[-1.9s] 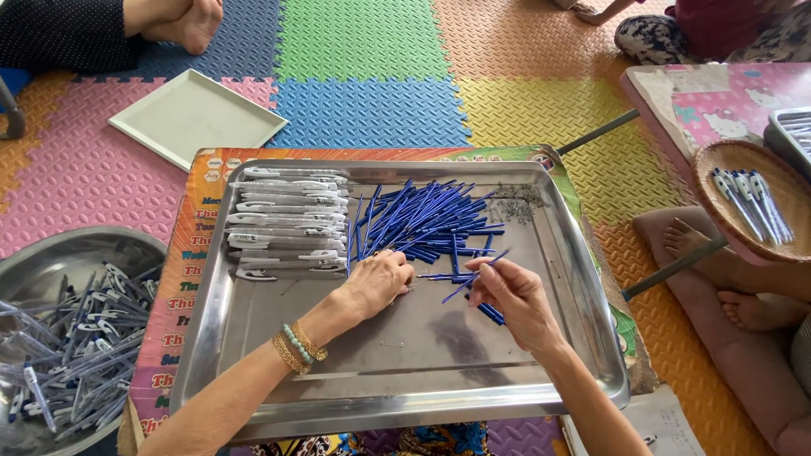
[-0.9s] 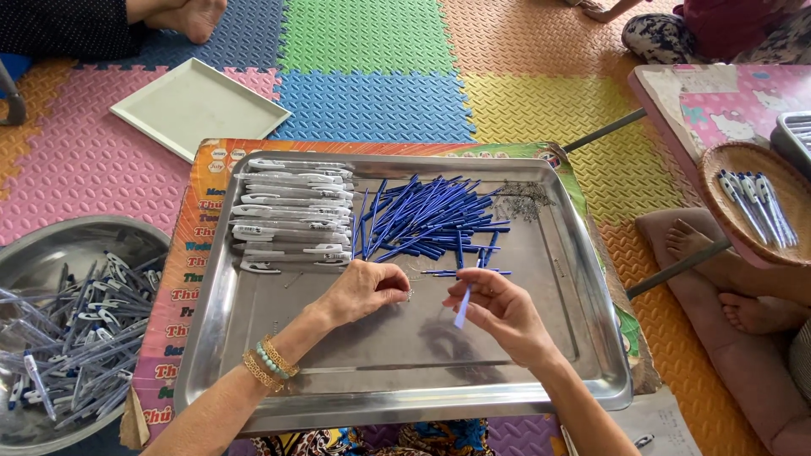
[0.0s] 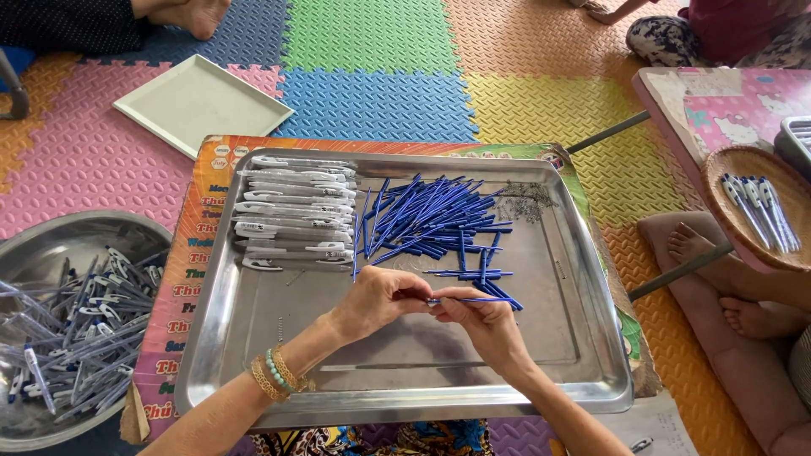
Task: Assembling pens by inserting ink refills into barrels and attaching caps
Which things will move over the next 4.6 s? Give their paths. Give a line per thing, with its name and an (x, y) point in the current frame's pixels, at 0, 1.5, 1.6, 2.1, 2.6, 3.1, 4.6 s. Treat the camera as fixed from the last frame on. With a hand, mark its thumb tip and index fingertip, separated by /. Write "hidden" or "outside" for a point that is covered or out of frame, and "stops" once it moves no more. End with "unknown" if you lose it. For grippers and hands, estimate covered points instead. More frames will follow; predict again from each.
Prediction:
blue ink refill: (471, 300) (464, 275) (458, 271) hidden hidden hidden hidden
blue pen cap tube: hidden hidden hidden (493, 306) (464, 290) (414, 303) (440, 264)
left hand: (430, 307)/(434, 298) (395, 288)/(401, 272) (405, 290)/(411, 272) (399, 283)/(402, 260) (401, 284)/(404, 262) (408, 295)/(410, 285) (402, 293)/(410, 272)
right hand: (446, 303)/(436, 295) (434, 276)/(423, 266) (428, 277)/(420, 266) (498, 322)/(502, 310) (478, 304)/(476, 293) (409, 306)/(403, 277) (454, 261)/(444, 248)

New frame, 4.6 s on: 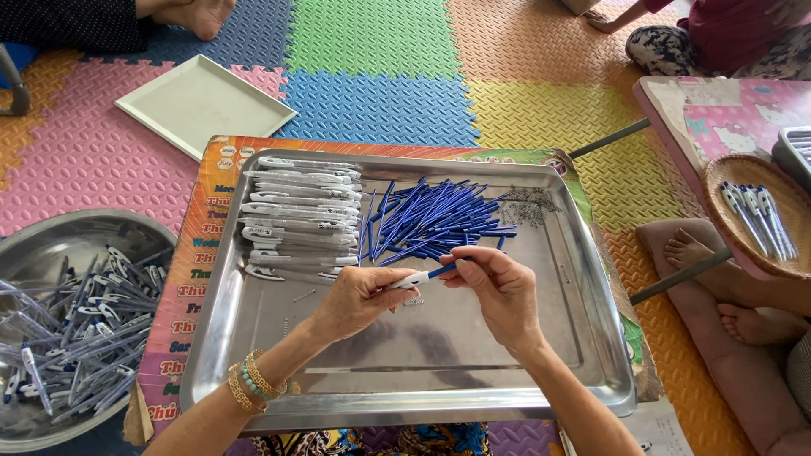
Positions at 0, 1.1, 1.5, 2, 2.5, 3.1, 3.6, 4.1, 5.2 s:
clear pen barrel with white clip: (399, 284) (402, 280) (400, 280) (408, 285) (404, 287) (405, 286) (395, 270) (55, 310) hidden
blue pen cap tube: (447, 267) (431, 270) (423, 266) (438, 276) hidden hidden hidden hidden hidden
left hand: (408, 296)/(417, 274) (408, 293)/(416, 275) (408, 291)/(414, 272) (413, 298)/(421, 279) (417, 298)/(426, 278) (412, 298)/(420, 276) (391, 282)/(398, 260) (71, 298)/(59, 282) (322, 310)/(331, 294)
right hand: (462, 264)/(452, 252) (433, 292)/(431, 261) (432, 292)/(426, 268) (445, 276)/(442, 269) (437, 280)/(434, 273) (438, 276)/(429, 269) (472, 269)/(465, 249) (509, 254)/(506, 241) (453, 323)/(466, 316)

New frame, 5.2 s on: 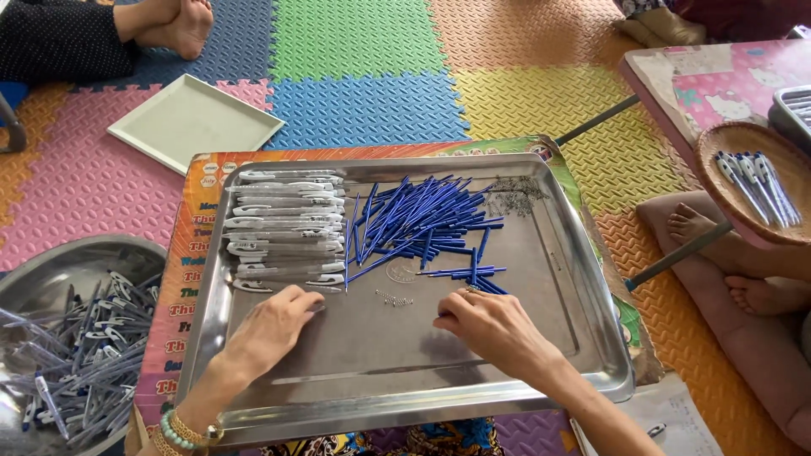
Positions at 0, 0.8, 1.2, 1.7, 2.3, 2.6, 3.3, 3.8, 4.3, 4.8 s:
blue ink refill: hidden (444, 303) (446, 303) (449, 306) (471, 300) (471, 310) (463, 322) (482, 284) hidden hidden
clear pen barrel with white clip: (274, 286) (274, 286) (274, 286) (274, 286) (279, 282) (326, 264) (374, 284) (403, 305) (391, 286) (361, 256)
small metal spring: hidden (396, 311) (395, 310) (410, 326) (423, 320) (413, 307) hidden hidden hidden hidden
left hand: (313, 318)/(321, 301) (389, 318)/(398, 309) (384, 317)/(394, 309) (407, 339)/(412, 317) (286, 290)/(297, 285) (312, 255)/(304, 242) (354, 276)/(352, 271) (416, 318)/(416, 294) (400, 299)/(406, 266) (362, 256)/(379, 241)
right hand: (440, 321)/(452, 313) (496, 297)/(492, 292) (497, 294)/(494, 291) (451, 304)/(431, 310) (474, 298)/(458, 300) (460, 310)/(449, 304) (431, 313)/(420, 305) (440, 297)/(437, 296) (465, 257)/(456, 247) (442, 261)/(437, 256)

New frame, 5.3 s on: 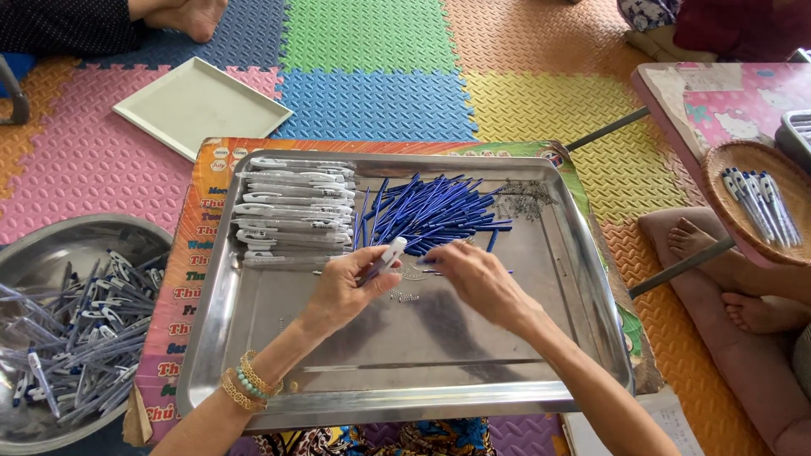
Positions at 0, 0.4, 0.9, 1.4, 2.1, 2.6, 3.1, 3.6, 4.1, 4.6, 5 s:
clear pen barrel with white clip: (383, 261) (385, 267) (398, 276) (395, 281) (397, 286) (398, 279) (208, 239) hidden hidden hidden hidden
blue pen cap tube: (433, 260) (427, 277) (458, 256) (453, 257) (441, 268) (421, 259) hidden hidden hidden hidden hidden
blue ink refill: hidden hidden hidden hidden hidden hidden (460, 271) (460, 271) (449, 272) (465, 285) (468, 291)
left hand: (400, 278)/(399, 253) (399, 284)/(400, 282) (395, 282)/(413, 263) (402, 291)/(414, 261) (406, 299)/(419, 270) (406, 292)/(415, 267) (236, 276)/(233, 257) outside (339, 259)/(349, 244) (380, 264)/(390, 260) (394, 303)/(397, 291)
right hand: (438, 266)/(429, 261) (424, 288)/(422, 266) (470, 258)/(467, 243) (466, 258)/(458, 242) (441, 272)/(437, 252) (432, 284)/(425, 255) (484, 286)/(478, 260) (507, 300)/(501, 280) (466, 277)/(454, 267) (485, 280)/(470, 275) (478, 291)/(472, 284)

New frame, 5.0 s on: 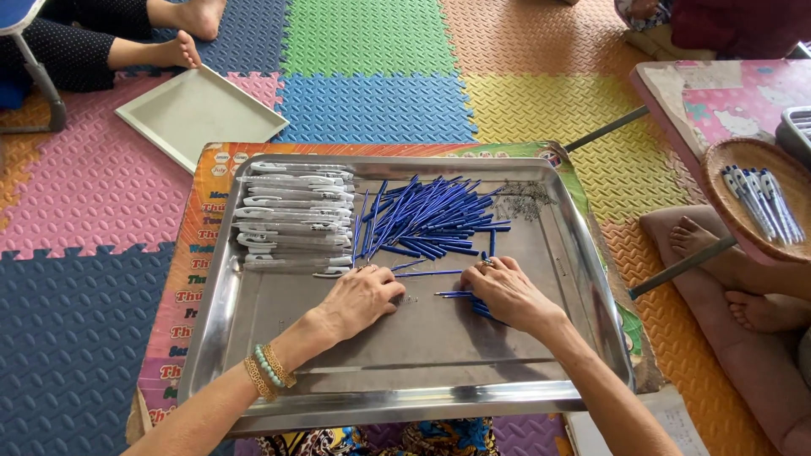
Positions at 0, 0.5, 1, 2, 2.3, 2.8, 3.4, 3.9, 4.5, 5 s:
blue ink refill: (466, 294) (467, 300) (452, 295) (409, 309) (418, 300) (408, 276) (416, 275) (403, 275) (380, 269) hidden
clear pen barrel with white clip: hidden hidden hidden hidden hidden hidden hidden (303, 264) (337, 269) (366, 262)
clear plastic tub: hidden hidden (99, 300) (99, 300) (99, 300) (103, 302) (92, 373) stops
left hand: (394, 306)/(396, 294) (387, 302)/(390, 293) (391, 296)/(398, 292) (396, 313)/(397, 289) (87, 259)/(79, 239) (160, 348)/(149, 330) (72, 318)/(73, 307) (321, 274)/(325, 262) (338, 274)/(343, 267) (376, 271)/(386, 263)
right hand: (477, 294)/(471, 287) (473, 306)/(473, 300) (452, 300)/(453, 295) (417, 309)/(401, 295) (445, 309)/(419, 301) (435, 286)/(419, 276) (436, 287)/(420, 278) (420, 280)/(404, 273) (410, 272)/(390, 272) (402, 260)/(391, 259)

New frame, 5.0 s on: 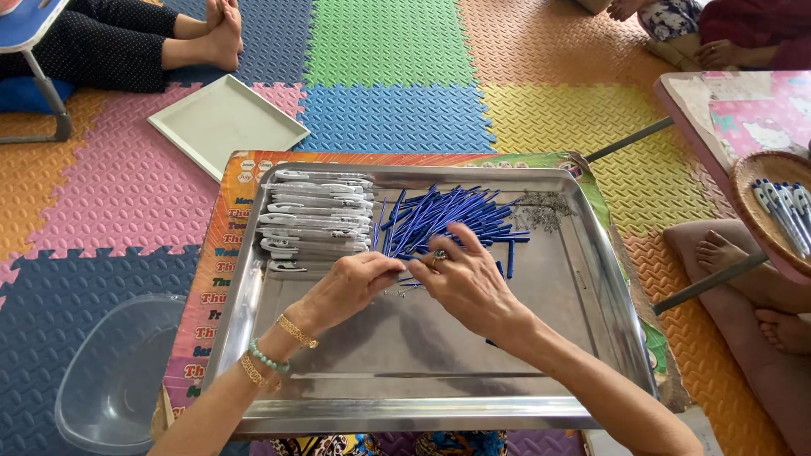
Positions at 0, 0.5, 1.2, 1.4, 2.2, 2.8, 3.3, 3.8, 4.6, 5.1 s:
clear pen barrel with white clip: (387, 269) (388, 260) (397, 265) (399, 266) (399, 282) (399, 280) (402, 281) (402, 276) (74, 307) hidden
blue pen cap tube: hidden (418, 259) (452, 249) (461, 253) (451, 260) (448, 259) (446, 264) (440, 258) (58, 256) hidden
left hand: (396, 278)/(406, 270) (396, 250)/(403, 233) (402, 269)/(416, 249) (400, 267)/(416, 249) (407, 293)/(426, 266) (408, 291)/(424, 264) (410, 293)/(423, 270) (409, 288)/(418, 271) (83, 289)/(85, 280) (186, 356)/(146, 331)
right hand: (423, 267)/(412, 267) (427, 264)/(423, 259) (462, 243)/(452, 235) (466, 245)/(455, 242) (456, 259)/(455, 243) (458, 257)/(445, 244) (453, 264)/(441, 252) (449, 270)/(446, 243) (541, 249)/(539, 237) (564, 241)/(557, 238)

